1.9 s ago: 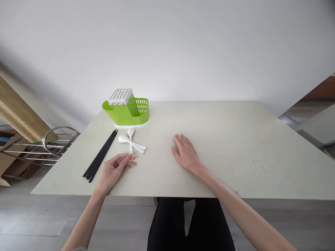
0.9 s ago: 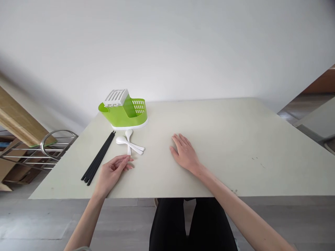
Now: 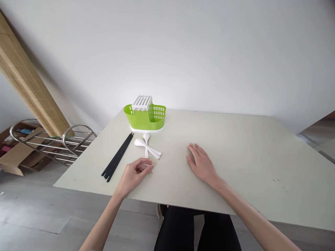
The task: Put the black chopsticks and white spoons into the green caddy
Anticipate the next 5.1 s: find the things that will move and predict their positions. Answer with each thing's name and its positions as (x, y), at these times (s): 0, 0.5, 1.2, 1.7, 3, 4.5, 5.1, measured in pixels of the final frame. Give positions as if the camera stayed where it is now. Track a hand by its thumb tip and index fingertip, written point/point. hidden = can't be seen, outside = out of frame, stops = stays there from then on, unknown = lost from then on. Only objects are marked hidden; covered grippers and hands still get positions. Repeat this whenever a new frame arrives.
pair of black chopsticks: (117, 155) (117, 155) (122, 151) (120, 150) (203, 156) (268, 155) (268, 155)
left hand: (154, 165)/(152, 164) (146, 162)/(147, 163) (123, 161)/(116, 158) (112, 164)/(114, 160) (186, 160)/(185, 159) (155, 141)/(145, 153) (152, 149)/(147, 155)
right hand: (188, 156)/(187, 146) (189, 157)/(188, 146) (190, 156)/(186, 146) (191, 156)/(188, 147) (220, 167)/(218, 155) stops

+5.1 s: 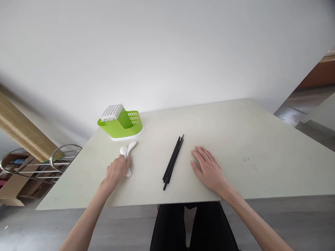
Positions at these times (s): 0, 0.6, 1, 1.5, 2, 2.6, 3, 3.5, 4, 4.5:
bunch of white spoons: (127, 154) (193, 149) (203, 147) (203, 149) (200, 152) (199, 154) (201, 155) (200, 158) stops
left hand: (127, 158)/(125, 164) (193, 154)/(188, 156) (202, 154)/(197, 154) (202, 152)/(196, 154) (193, 150)/(188, 153) (192, 149)/(191, 158) (197, 150)/(197, 159) (194, 144)/(190, 157) (117, 118)/(114, 111) (122, 119)/(117, 110)
right hand: (193, 162)/(192, 151) (216, 158)/(215, 148) (222, 158)/(220, 147) (223, 158)/(221, 148) (223, 158)/(221, 148) (223, 158)/(221, 148) (223, 158)/(221, 149) (223, 159)/(221, 149) (222, 161)/(219, 150) (221, 161)/(219, 152)

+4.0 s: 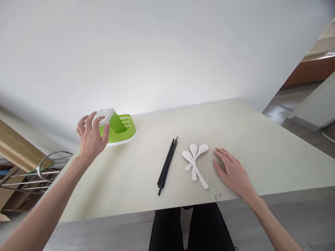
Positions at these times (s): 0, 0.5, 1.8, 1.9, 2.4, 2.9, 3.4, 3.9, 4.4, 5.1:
green utensil caddy: (116, 129) (117, 128) (173, 120) stops
left hand: (108, 125)/(104, 118) (114, 125)/(108, 116) (165, 132)/(164, 117) (163, 134)/(163, 119) (163, 135)/(165, 120) (166, 150)/(167, 142) (166, 161)/(166, 154) (168, 161)/(166, 153) (168, 164)/(167, 155) (165, 163)/(166, 157)

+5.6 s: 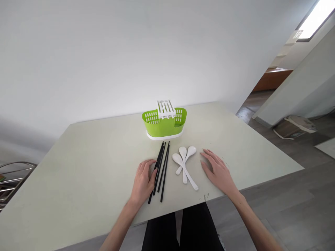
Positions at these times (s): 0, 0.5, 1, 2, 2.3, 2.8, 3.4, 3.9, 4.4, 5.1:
pair of black chopsticks: (157, 165) (151, 164) (148, 162) (135, 141) (136, 143) (133, 144) (152, 159) (151, 163) (151, 163) (151, 159)
left hand: (155, 169)/(157, 162) (148, 169)/(149, 162) (145, 165)/(145, 169) (143, 147)/(140, 147) (143, 149)/(139, 148) (141, 149)/(135, 151) (157, 160)/(154, 161) (149, 161)/(150, 166) (151, 161)/(151, 166) (151, 157)/(151, 162)
right hand: (203, 163)/(200, 154) (203, 163)/(200, 154) (203, 163)/(200, 154) (202, 164)/(199, 154) (202, 164)/(199, 155) (202, 164)/(200, 155) (174, 179)/(167, 175) (172, 176)/(168, 186) (173, 174)/(168, 182) (178, 170)/(175, 180)

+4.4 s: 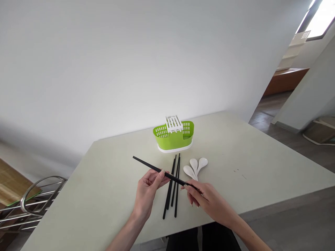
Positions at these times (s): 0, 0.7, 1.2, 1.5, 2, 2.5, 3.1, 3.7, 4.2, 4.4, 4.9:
pair of black chopsticks: (164, 174) (165, 170) (129, 136) (142, 116) (164, 121) stops
pair of black chopsticks: (169, 188) (169, 188) (169, 188) (169, 188) (169, 188) (169, 188) (169, 188) (169, 188) (154, 171) (152, 166) (145, 147)
left hand: (164, 171)/(165, 176) (164, 168)/(165, 173) (131, 136)/(130, 140) (148, 116)/(144, 120) (166, 125)/(164, 126) (163, 127)/(164, 126) (163, 124)/(162, 126) (174, 171)/(170, 173) (150, 173)/(151, 178) (148, 167)/(150, 172) (149, 149)/(145, 149)
right hand: (186, 185)/(182, 193) (191, 181)/(189, 191) (230, 161)/(227, 166) (226, 165)/(224, 170) (225, 164)/(224, 169) (225, 164)/(224, 169) (225, 164)/(224, 170) stops

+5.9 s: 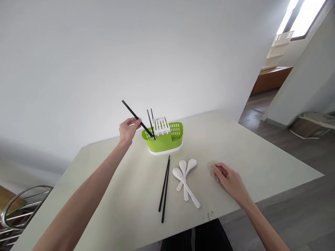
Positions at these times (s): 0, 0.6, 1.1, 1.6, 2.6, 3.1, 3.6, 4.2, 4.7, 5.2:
pair of black chopsticks: (138, 119) (149, 126) (151, 124) stops
pair of black chopsticks: (165, 189) (165, 189) (165, 189) (165, 189) (141, 164) (126, 161) (124, 165) (120, 168) (134, 178) (140, 180)
left hand: (142, 119)/(139, 120) (151, 129)/(147, 127) (151, 131)/(148, 128) (146, 145)/(143, 145) (145, 161)/(145, 160) (130, 159)/(127, 157) (131, 166)/(128, 162) (127, 167)/(124, 165) (135, 172)/(136, 171) (144, 175)/(145, 173)
right hand: (213, 167)/(212, 171) (212, 166)/(211, 170) (212, 166)/(211, 170) (213, 166)/(212, 170) (213, 168)/(212, 170) (214, 168)/(214, 171) (214, 168)/(214, 172) (215, 169)/(215, 172) (206, 170)/(207, 172) (165, 188)/(163, 194)

